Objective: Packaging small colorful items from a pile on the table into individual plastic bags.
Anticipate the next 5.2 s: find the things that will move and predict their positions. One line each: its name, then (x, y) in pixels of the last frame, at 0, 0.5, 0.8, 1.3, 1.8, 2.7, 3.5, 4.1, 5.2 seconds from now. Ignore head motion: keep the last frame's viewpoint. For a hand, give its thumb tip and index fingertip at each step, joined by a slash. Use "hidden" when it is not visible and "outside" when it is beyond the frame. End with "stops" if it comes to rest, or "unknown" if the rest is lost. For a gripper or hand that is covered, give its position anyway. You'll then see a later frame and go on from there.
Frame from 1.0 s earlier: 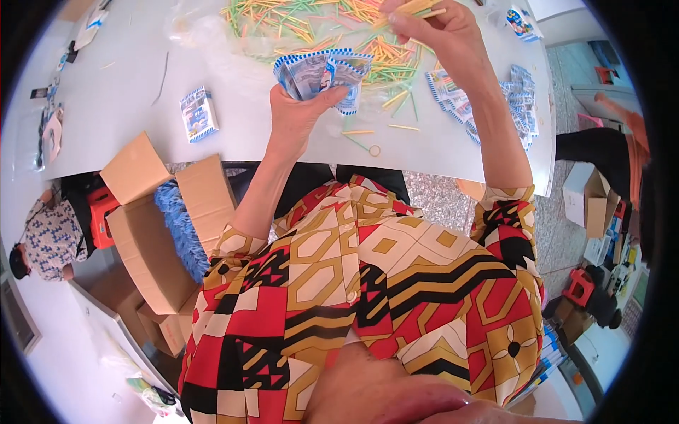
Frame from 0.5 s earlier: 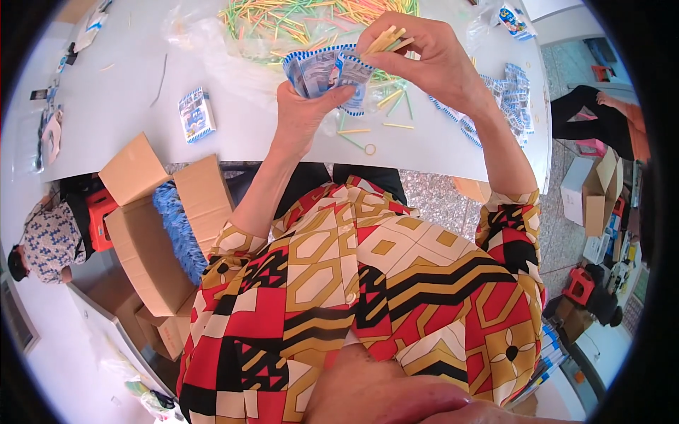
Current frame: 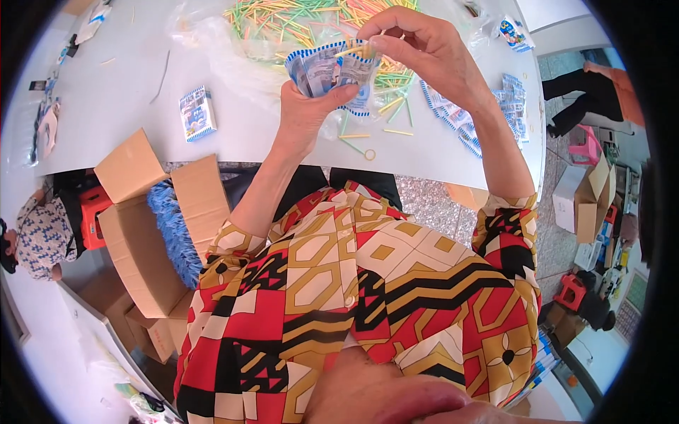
stack of blue and white plastic bags: (316, 70) (313, 71) (307, 72) (306, 70) (315, 76) (324, 79) (312, 80) (309, 84) (286, 98)
blue and white plastic bag: (358, 76) (354, 77) (350, 76) (353, 79) (395, 70) (430, 89) hidden hidden hidden
blue and white plastic bag: hidden hidden hidden hidden hidden hidden (353, 89) (357, 91) (329, 96)
bunch of yellow sticks: (359, 49) (354, 48) (354, 65) (353, 77) (384, 83) hidden hidden hidden hidden
left hand: (353, 89)/(342, 68) (349, 89)/(341, 69) (346, 89)/(338, 69) (344, 90)/(337, 71) (336, 91)/(328, 70) (344, 91)/(337, 74) (351, 97)/(348, 79) (345, 101)/(338, 83) (326, 110)/(312, 89)
right hand: (368, 44)/(359, 31) (370, 38)/(363, 27) (393, 25)/(385, 16) (380, 28)/(373, 15) (433, 66)/(423, 62) (437, 81)/(442, 65) (365, 79)/(363, 67) (377, 81)/(377, 58) (393, 17)/(395, 11)

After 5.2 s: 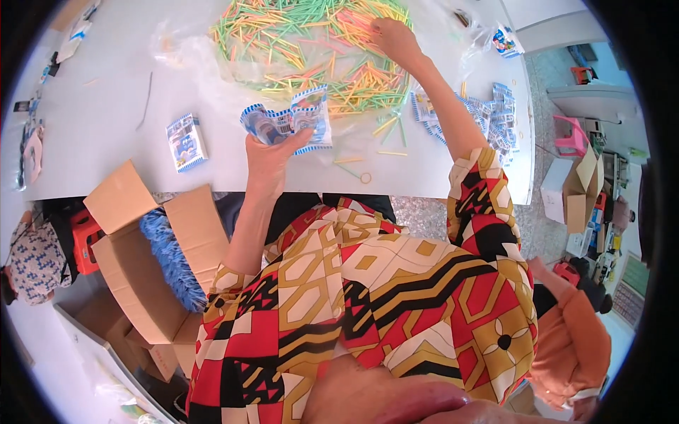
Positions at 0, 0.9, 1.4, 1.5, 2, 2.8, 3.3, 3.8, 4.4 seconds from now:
stack of blue and white plastic bags: (271, 123) (277, 121) (282, 103) (282, 102) (298, 98) (290, 98) (279, 79) (294, 77) (295, 70)
blue and white plastic bag: (312, 119) (319, 117) (327, 102) (326, 101) (339, 101) (332, 100) (318, 83) (324, 82) (326, 67)
bunch of pink sticks: (363, 28) (384, 34) (392, 32) (390, 29) (374, 54) (322, 69) (318, 62) (316, 68) hidden
left hand: (309, 133)/(295, 113) (314, 132)/(301, 111) (319, 117)/(307, 99) (320, 116)/(309, 100) (333, 113)/(326, 98) (327, 112)/(319, 98) (315, 94)/(304, 80) (326, 95)/(319, 79) (324, 85)/(318, 70)
right hand: (371, 32)/(373, 26) (380, 36)/(385, 38) (380, 35)/(385, 37) (380, 30)/(390, 39) (368, 75)/(386, 76) (337, 68)/(327, 57) (326, 45)/(318, 37) (340, 61)/(327, 54) (325, 23)/(310, 26)

